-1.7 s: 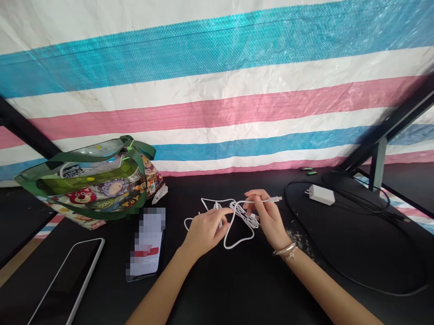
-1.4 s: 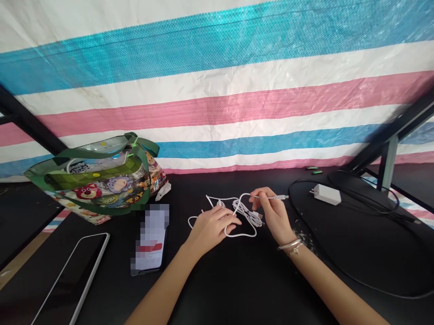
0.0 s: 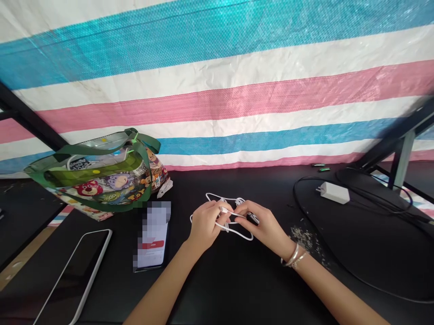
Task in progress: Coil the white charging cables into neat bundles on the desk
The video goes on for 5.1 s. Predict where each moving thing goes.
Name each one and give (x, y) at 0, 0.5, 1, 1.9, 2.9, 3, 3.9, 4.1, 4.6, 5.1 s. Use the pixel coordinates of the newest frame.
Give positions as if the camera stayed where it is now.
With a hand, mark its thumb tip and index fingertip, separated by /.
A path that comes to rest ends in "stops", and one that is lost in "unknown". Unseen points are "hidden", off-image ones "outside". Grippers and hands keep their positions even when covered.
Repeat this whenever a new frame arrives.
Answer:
white charging cable: (229, 222) (225, 214) (229, 208) (232, 208) (242, 211) (241, 212) (236, 211) (234, 212) (235, 209) (233, 206)
left hand: (227, 208)/(231, 215) (217, 201)/(221, 206) (227, 210)/(228, 202) (226, 208)/(232, 207) (238, 220)/(242, 217) (243, 225)/(243, 225) (230, 209)/(232, 212) (230, 210)/(230, 207) (221, 202)/(224, 206) (216, 199)/(219, 204)
right hand: (233, 214)/(234, 219) (231, 230)/(222, 210) (242, 204)/(238, 205) (247, 202)/(249, 208) (263, 198)/(262, 205) (261, 198)/(260, 206) (244, 200)/(248, 208) (240, 205)/(244, 213) (244, 201)/(238, 207) (253, 206)/(240, 213)

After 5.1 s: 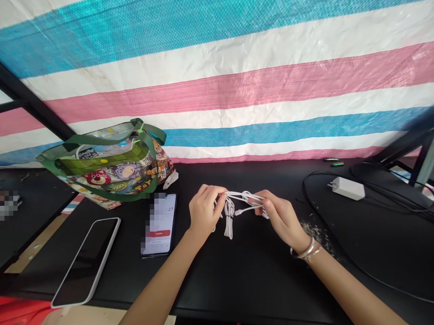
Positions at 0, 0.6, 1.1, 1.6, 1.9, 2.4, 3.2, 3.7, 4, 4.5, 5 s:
white charging cable: (241, 198) (242, 198) (244, 198) (246, 199) (247, 199) (248, 201) (248, 203) (241, 198) (241, 197) stops
left hand: (223, 190)/(226, 196) (227, 193)/(235, 191) (224, 192)/(234, 190) (221, 195)/(233, 191) (222, 195)/(235, 192) (228, 197)/(240, 196) (229, 196)/(241, 197) (222, 193)/(232, 191) (221, 192)/(229, 189) stops
right hand: (263, 198)/(248, 206) (263, 190)/(253, 193) (256, 192)/(249, 191) (264, 188)/(259, 206) (264, 187)/(262, 207) (263, 186)/(258, 196) (270, 191)/(258, 195) (258, 191)/(247, 200) (253, 192)/(240, 199) (254, 199)/(243, 200) (255, 200)/(247, 203)

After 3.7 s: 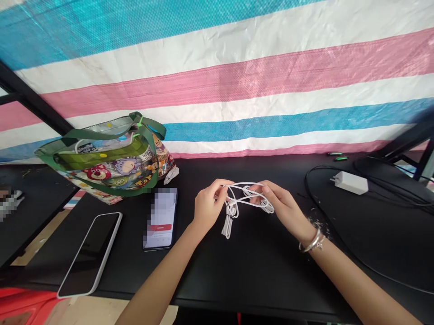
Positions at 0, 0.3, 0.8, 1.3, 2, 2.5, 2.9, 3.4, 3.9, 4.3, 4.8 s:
white charging cable: (243, 192) (243, 191) (239, 190) (240, 190) (242, 189) (244, 187) (245, 186) (249, 182) (246, 186) (247, 188) (244, 189)
left hand: (223, 188)/(233, 185) (222, 187)/(230, 184) (219, 185)/(227, 182) (220, 186)/(228, 183) (223, 190)/(231, 186) (226, 191)/(234, 188) (225, 189)/(233, 186) (226, 192)/(233, 189) (238, 196)/(236, 198) (239, 195)/(240, 197) (241, 195)/(235, 203)
right hand: (261, 184)/(248, 194) (255, 186)/(241, 194) (256, 193)/(244, 194) (257, 194)/(249, 197) (259, 189)/(258, 196) (263, 184)/(262, 194) (265, 181)/(263, 190) (273, 176)/(273, 183) (269, 177)/(267, 186) (266, 179)/(264, 187) (259, 188)/(255, 194)

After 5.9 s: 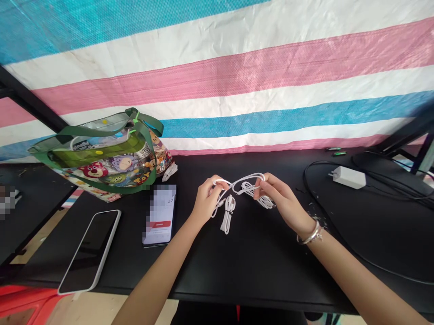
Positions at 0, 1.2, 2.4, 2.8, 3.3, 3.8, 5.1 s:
white charging cable: (235, 185) (236, 182) (233, 182) (230, 183) (248, 177) stops
left hand: (220, 186)/(225, 192) (225, 179)/(233, 173) (190, 158)/(194, 146) (209, 161)/(204, 132) (251, 133)/(236, 89) (257, 166)/(253, 142) (223, 177)/(237, 178)
right hand: (259, 180)/(257, 189) (257, 180)/(256, 189) (269, 170)/(271, 179) (259, 176)/(264, 184) (248, 185)/(252, 195) (255, 183)/(253, 192) (265, 176)/(262, 186)

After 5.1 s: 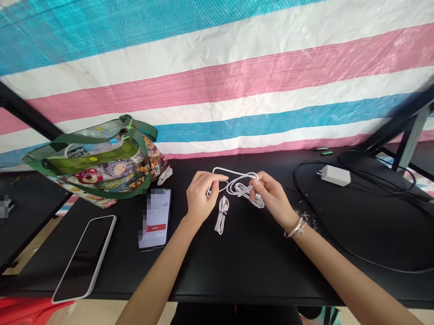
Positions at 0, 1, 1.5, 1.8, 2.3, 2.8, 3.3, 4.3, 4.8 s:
white charging cable: (235, 180) (236, 187) (236, 189) (235, 191) (235, 191) (243, 177) (244, 178) (236, 188) (237, 187)
left hand: (214, 179)/(228, 180) (227, 186)/(229, 184) (225, 188)/(232, 183) (226, 188)/(230, 188) (225, 189)/(231, 189) (216, 184)/(227, 182) (226, 186)/(233, 186) (225, 192)/(240, 202) (218, 226)/(228, 225)
right hand: (252, 177)/(251, 187) (249, 182)/(249, 192) (244, 188)/(244, 195) (242, 191)/(241, 198) (241, 191)/(241, 199) (263, 172)/(260, 181) (263, 172)/(260, 181) (252, 177)/(250, 186) (251, 177)/(251, 188)

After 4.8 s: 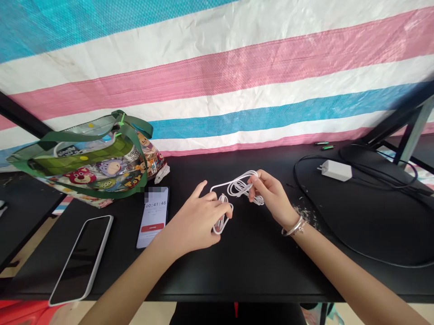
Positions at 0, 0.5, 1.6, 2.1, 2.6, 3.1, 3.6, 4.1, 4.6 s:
white charging cable: (236, 185) (232, 187) (251, 180) (236, 175) (235, 179) (231, 183) stops
left hand: (217, 225)/(227, 224) (215, 212)/(214, 211) (272, 171)/(269, 136) (240, 158)/(250, 154) (240, 147)/(256, 151) (228, 159)/(240, 159) (222, 162)/(232, 163) (235, 183)/(244, 180) (228, 181)/(240, 182)
right hand: (250, 175)/(250, 186) (244, 179)/(246, 190) (242, 182)/(242, 196) (243, 185)/(237, 195) (240, 187)/(237, 195) (239, 188)/(234, 196) (246, 181)/(241, 196) (247, 187)/(245, 199) (244, 188)/(250, 201)

